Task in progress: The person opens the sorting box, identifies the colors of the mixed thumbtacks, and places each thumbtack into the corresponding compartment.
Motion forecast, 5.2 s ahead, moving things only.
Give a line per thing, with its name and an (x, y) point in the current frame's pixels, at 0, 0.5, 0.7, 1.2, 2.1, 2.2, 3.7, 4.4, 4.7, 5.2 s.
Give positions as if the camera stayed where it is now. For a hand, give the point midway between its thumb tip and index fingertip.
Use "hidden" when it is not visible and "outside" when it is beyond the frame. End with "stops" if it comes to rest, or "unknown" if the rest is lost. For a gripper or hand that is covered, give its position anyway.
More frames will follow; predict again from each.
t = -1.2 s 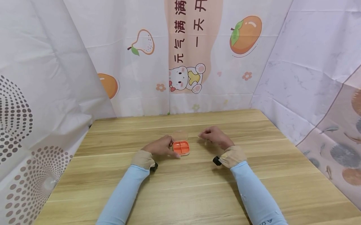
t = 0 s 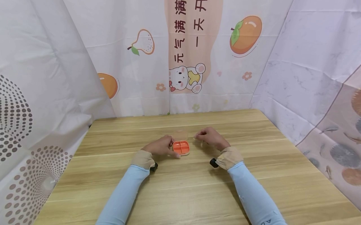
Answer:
small pale thumbtack: (194, 137) (192, 138) (192, 139) (189, 140) (184, 142) (184, 143) hidden hidden hidden hidden
right hand: (198, 137) (196, 139) (195, 139) (192, 141) (188, 144) (188, 144) (188, 144) (197, 139) (199, 137) (207, 133)

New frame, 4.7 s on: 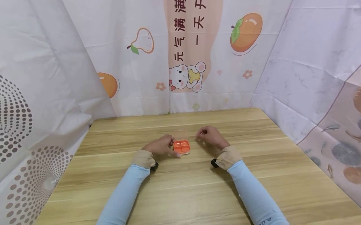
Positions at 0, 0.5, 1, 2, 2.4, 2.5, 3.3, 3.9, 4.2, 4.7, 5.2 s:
black thumbtack: hidden hidden hidden hidden (213, 132) (212, 132) (215, 121) (213, 122) (210, 123) (207, 127) (205, 129)
right hand: (200, 137) (208, 132) (214, 130) (215, 131) (216, 132) (216, 132) (220, 122) (218, 122) (215, 124) (212, 126) (209, 129)

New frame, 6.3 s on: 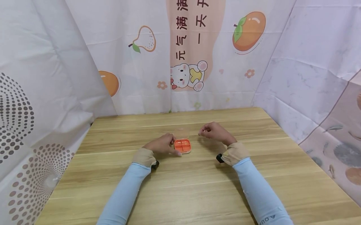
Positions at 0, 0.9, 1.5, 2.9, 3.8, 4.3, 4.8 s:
black thumbtack: (199, 134) (194, 138) (191, 141) (184, 145) hidden hidden hidden
right hand: (203, 134) (198, 138) (195, 141) (188, 146) (185, 149) unknown

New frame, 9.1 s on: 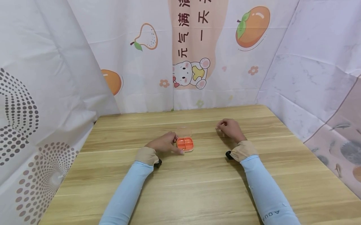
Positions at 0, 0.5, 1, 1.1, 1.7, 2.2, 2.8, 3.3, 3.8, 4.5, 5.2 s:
green thumbtack: (216, 129) (216, 129) (216, 129) (216, 129) (216, 122) (223, 116) (221, 120) (216, 124) (213, 126) (209, 128) (207, 129)
right hand: (222, 126) (221, 127) (220, 129) (220, 129) (220, 123) (229, 116) (226, 121) (222, 123) (219, 126) (214, 128) (211, 129)

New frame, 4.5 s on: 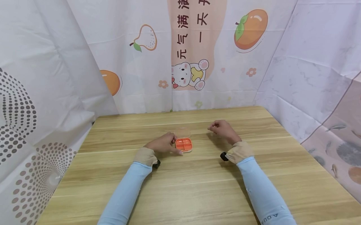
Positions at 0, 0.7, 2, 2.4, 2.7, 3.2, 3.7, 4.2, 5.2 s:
green thumbtack: (208, 129) (205, 130) (199, 134) (196, 136) (195, 137) (192, 138) (190, 140) (188, 142) hidden
right hand: (213, 129) (209, 130) (203, 134) (200, 136) (198, 137) (196, 139) (194, 142) (192, 144) (191, 148)

